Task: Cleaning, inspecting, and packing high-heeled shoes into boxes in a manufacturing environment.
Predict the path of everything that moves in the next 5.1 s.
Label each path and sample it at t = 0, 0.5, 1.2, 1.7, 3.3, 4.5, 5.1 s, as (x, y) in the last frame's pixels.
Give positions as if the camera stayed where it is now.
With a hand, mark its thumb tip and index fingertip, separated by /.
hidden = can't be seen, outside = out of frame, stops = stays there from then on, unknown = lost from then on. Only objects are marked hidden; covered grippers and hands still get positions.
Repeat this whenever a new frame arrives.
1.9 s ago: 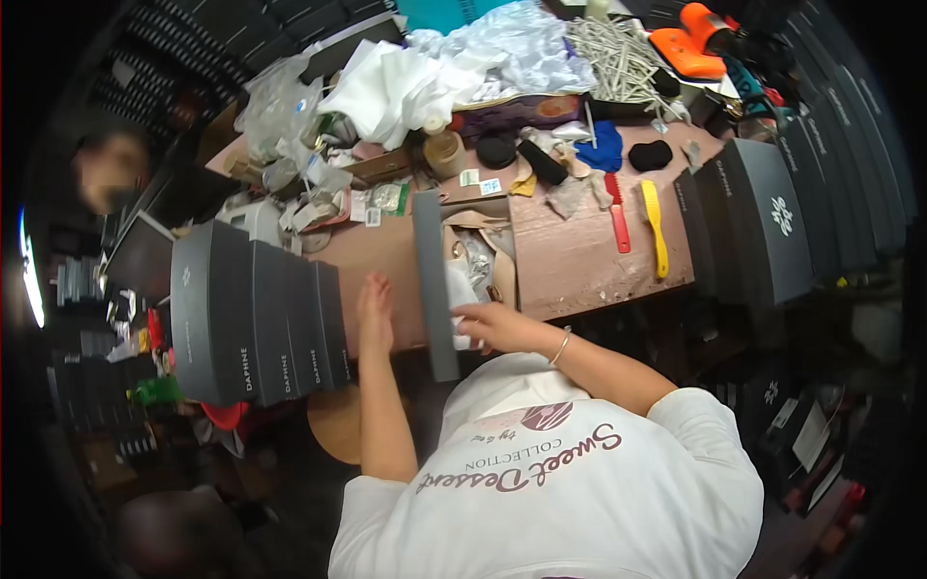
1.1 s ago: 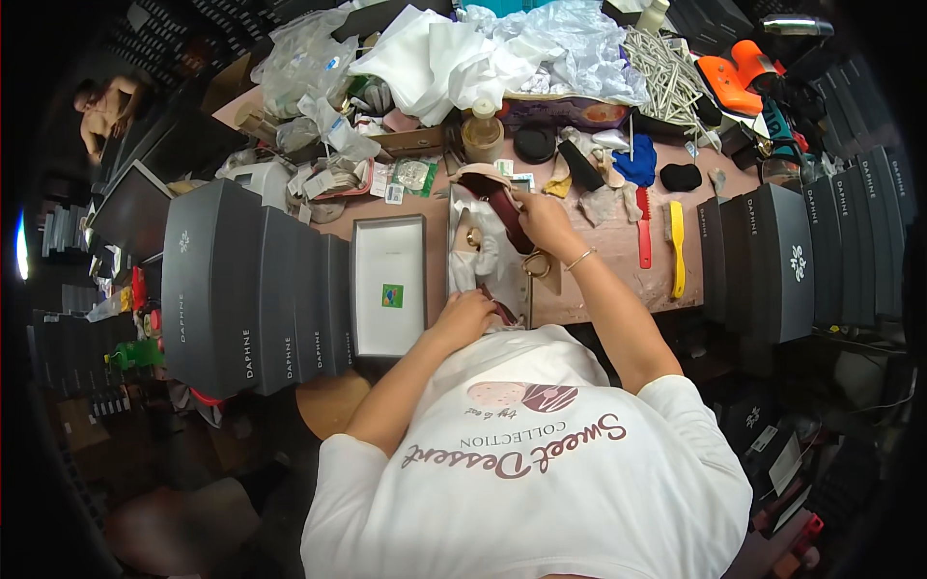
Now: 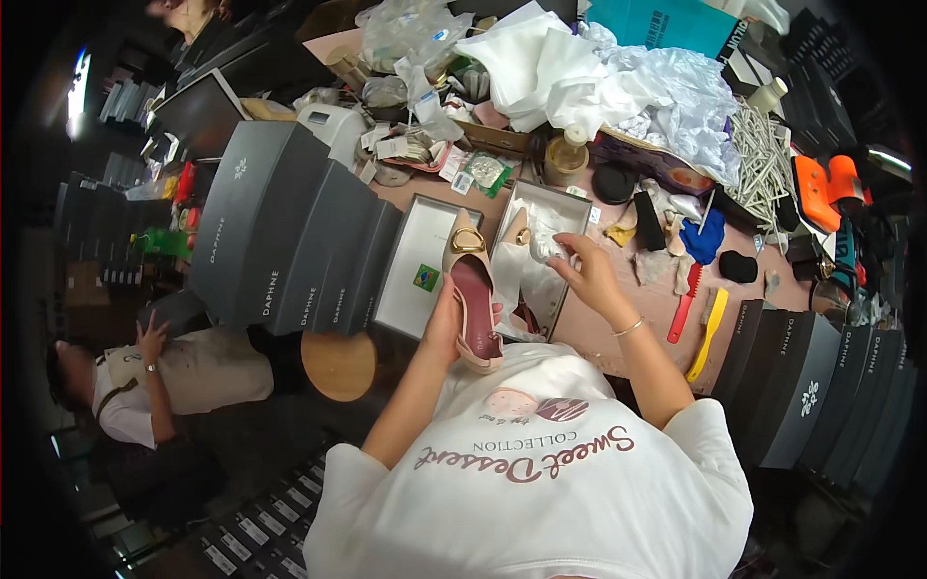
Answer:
beige high-heeled shoe with gold buckle: (472, 292) (486, 273) (482, 263) (492, 266) (423, 211) stops
beige high-heeled shoe with gold buckle: (517, 239) (517, 239) (517, 239) hidden (434, 262) (547, 265) (573, 258)
white paper stuffing wad: (550, 250) (497, 272) (476, 262) (492, 243) hidden hidden hidden
white tissue paper sheet: (550, 227) (550, 227) (550, 227) (550, 227) (645, 247) hidden hidden
translucent white shoe wrap: (508, 282) hidden hidden hidden (456, 296) hidden (536, 268)
left hand: (445, 273)/(483, 279) (465, 250)/(503, 256) (459, 248)/(493, 247) (480, 253)/(507, 269) (434, 252)/(452, 253) (539, 278)/(537, 269) (518, 266)/(525, 251)
right hand: (552, 266)/(555, 249) (503, 291)/(511, 257) (479, 277)/(493, 245) (493, 250)/(514, 209) (647, 254)/(642, 236) (546, 350)/(562, 295) (570, 323)/(573, 268)

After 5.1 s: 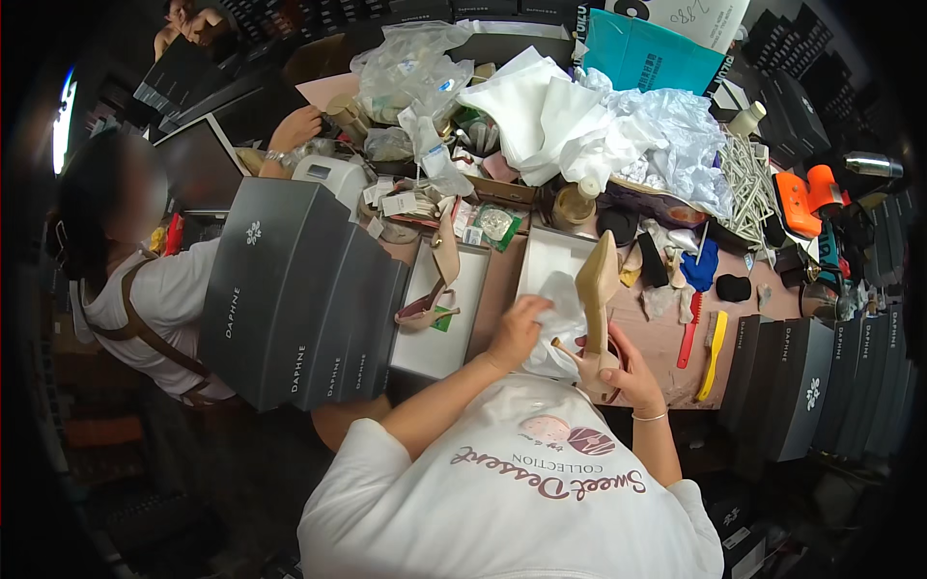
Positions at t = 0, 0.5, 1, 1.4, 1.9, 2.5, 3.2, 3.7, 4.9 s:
beige high-heeled shoe with gold buckle: (439, 271) (439, 271) (439, 271) (439, 271) (439, 271) (439, 271) (439, 271) (439, 271) (464, 289)
beige high-heeled shoe with gold buckle: (597, 311) (641, 305) (629, 327) (594, 309) (476, 328) (484, 331) (533, 334) (536, 333) (546, 305)
translucent white shoe wrap: (558, 321) (558, 334) (535, 329) (514, 306) stops
left hand: (537, 319)/(542, 305) (534, 346)/(537, 330) (528, 347)/(555, 332) (532, 337)/(537, 302) (480, 313)/(494, 325) (481, 315)/(497, 312) (513, 315)/(528, 311) (519, 311)/(548, 325) (471, 304)/(475, 300)
right hand: (603, 373)/(596, 319) (663, 344)/(635, 306) (652, 366)/(627, 326) (574, 381)/(587, 331) (523, 322)/(535, 297) (530, 311)/(522, 294) (537, 326)/(534, 312) (532, 319)/(559, 252) (538, 368)/(547, 343)

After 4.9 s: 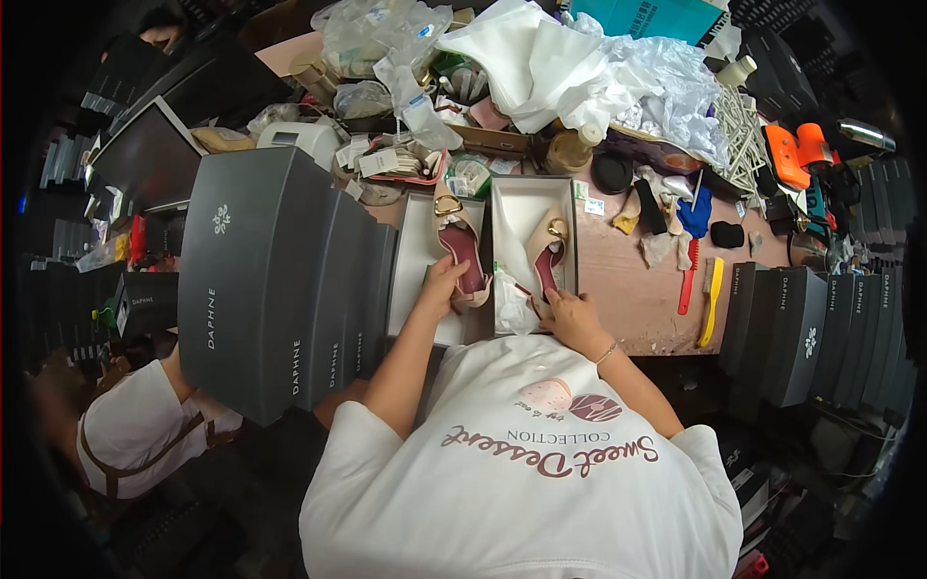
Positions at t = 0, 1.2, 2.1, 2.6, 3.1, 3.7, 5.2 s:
beige high-heeled shoe with gold buckle: (459, 246) (547, 320) (533, 313) (531, 317) (534, 317) (533, 318) (463, 279)
white paper stuffing wad: hidden (529, 293) (513, 293) (512, 295) (513, 292) (512, 292) (447, 247)
left hand: (467, 262)/(471, 257) (502, 265)/(518, 263) (492, 261)/(508, 266) (491, 265)/(510, 273) (491, 263)/(508, 268) (492, 265)/(506, 268) (464, 273)/(468, 269)
right hand: (544, 324)/(551, 297) (542, 312)/(535, 320) (526, 312)/(520, 322) (515, 305)/(519, 311) (532, 318)/(514, 309) (530, 318)/(512, 310) (546, 297)/(537, 284)

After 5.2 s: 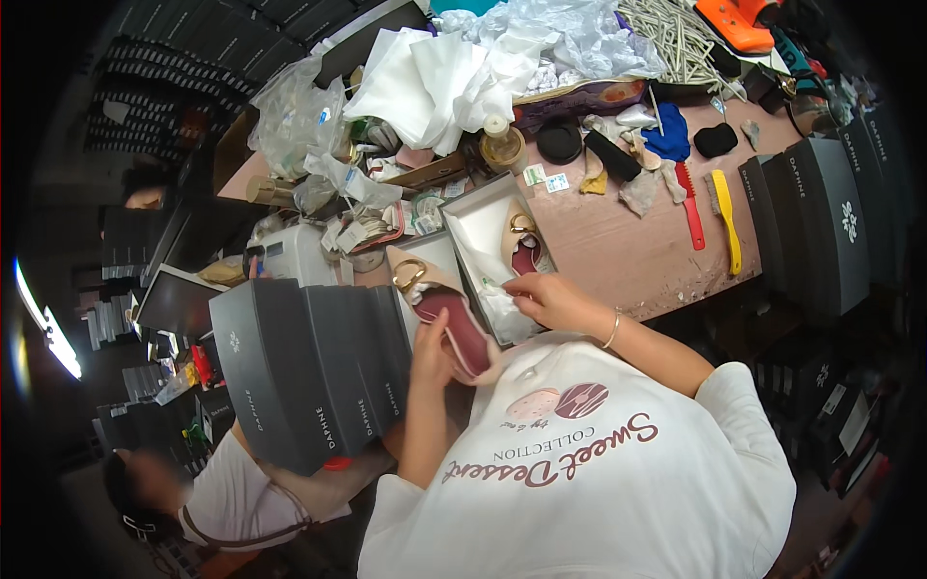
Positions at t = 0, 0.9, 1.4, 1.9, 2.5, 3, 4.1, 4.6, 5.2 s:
beige high-heeled shoe with gold buckle: (445, 314) (448, 304) (469, 284) (518, 318) (523, 312) (533, 305) (457, 300) (439, 343) (435, 335)
beige high-heeled shoe with gold buckle: (521, 243) (541, 247) (541, 248) (505, 239) stops
small yellow cleaning cloth: (594, 181) (594, 181) (594, 181) (594, 181) (584, 189) (565, 260) (599, 208) (487, 262) (273, 372)
left hand: (442, 309)/(450, 302) (473, 338)/(477, 328) (486, 325)/(493, 311) (490, 275)/(532, 274) (488, 274)/(528, 272) (504, 269)/(538, 263) (438, 269)/(459, 260) (420, 296)/(443, 287) (394, 454)/(403, 449)
right hand: (520, 301)/(511, 290) (565, 284)/(549, 249) (556, 288)/(536, 257) (530, 272)/(523, 267) (588, 180)/(592, 171) (572, 251)/(564, 245) (598, 210)/(600, 207) (494, 264)/(493, 262) (294, 372)/(274, 371)

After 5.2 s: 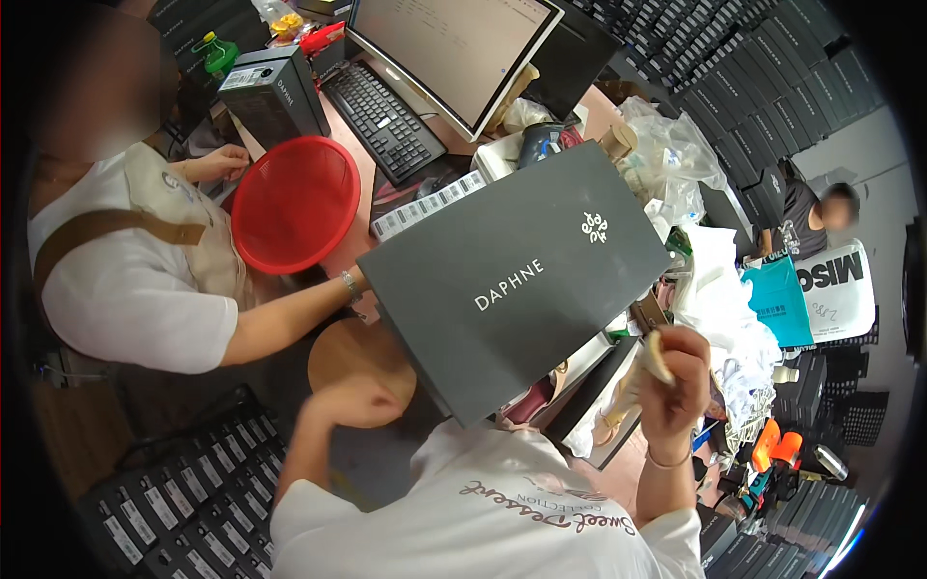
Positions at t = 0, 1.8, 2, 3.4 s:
beige high-heeled shoe with gold buckle: (539, 394) (539, 394) (539, 394) (621, 434)
small yellow cleaning cloth: (656, 356) (474, 271) (534, 426) (659, 446)
left hand: (397, 405)/(395, 402) (442, 38)/(441, 36) (180, 127)/(226, 142) (635, 449)/(637, 431)
right hand: (643, 369)/(655, 357) (458, 325)/(461, 297) (503, 443)/(508, 422) (658, 439)/(656, 421)

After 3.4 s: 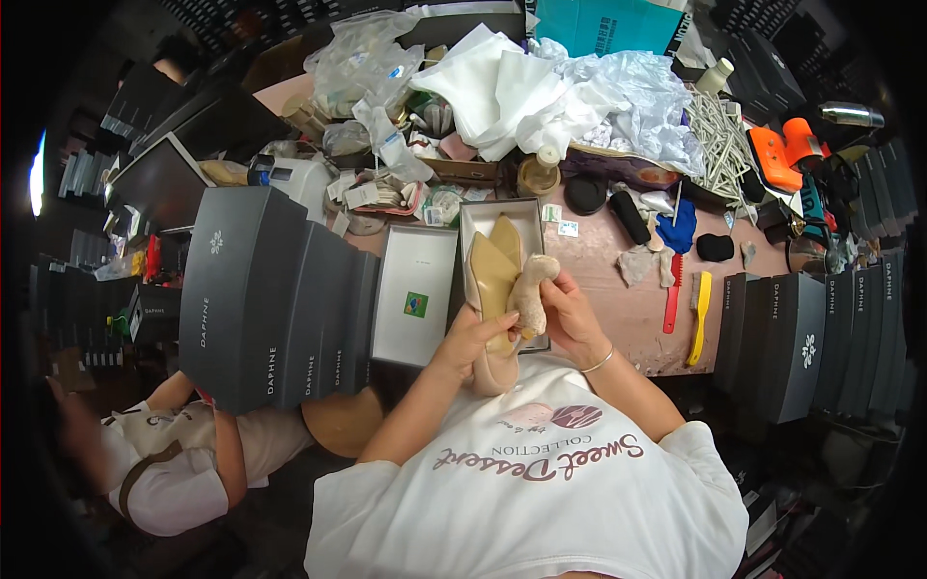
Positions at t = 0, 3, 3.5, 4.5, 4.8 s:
beige high-heeled shoe with gold buckle: (492, 311) (500, 308) (482, 302) (498, 336) (499, 334)
small yellow cleaning cloth: (532, 292) (618, 235) (528, 219) (517, 251) (523, 255)
clear plastic bottle: (540, 172) (589, 196) (538, 172) stops
left hand: (512, 316)/(512, 293) (509, 328)/(516, 321) (497, 332)/(499, 323) (512, 365)/(511, 355) (513, 362)/(514, 354)
right hand: (546, 280)/(530, 265) (630, 224)/(631, 220) (530, 231)/(528, 219) (513, 305)/(518, 301) (516, 301)/(518, 293)

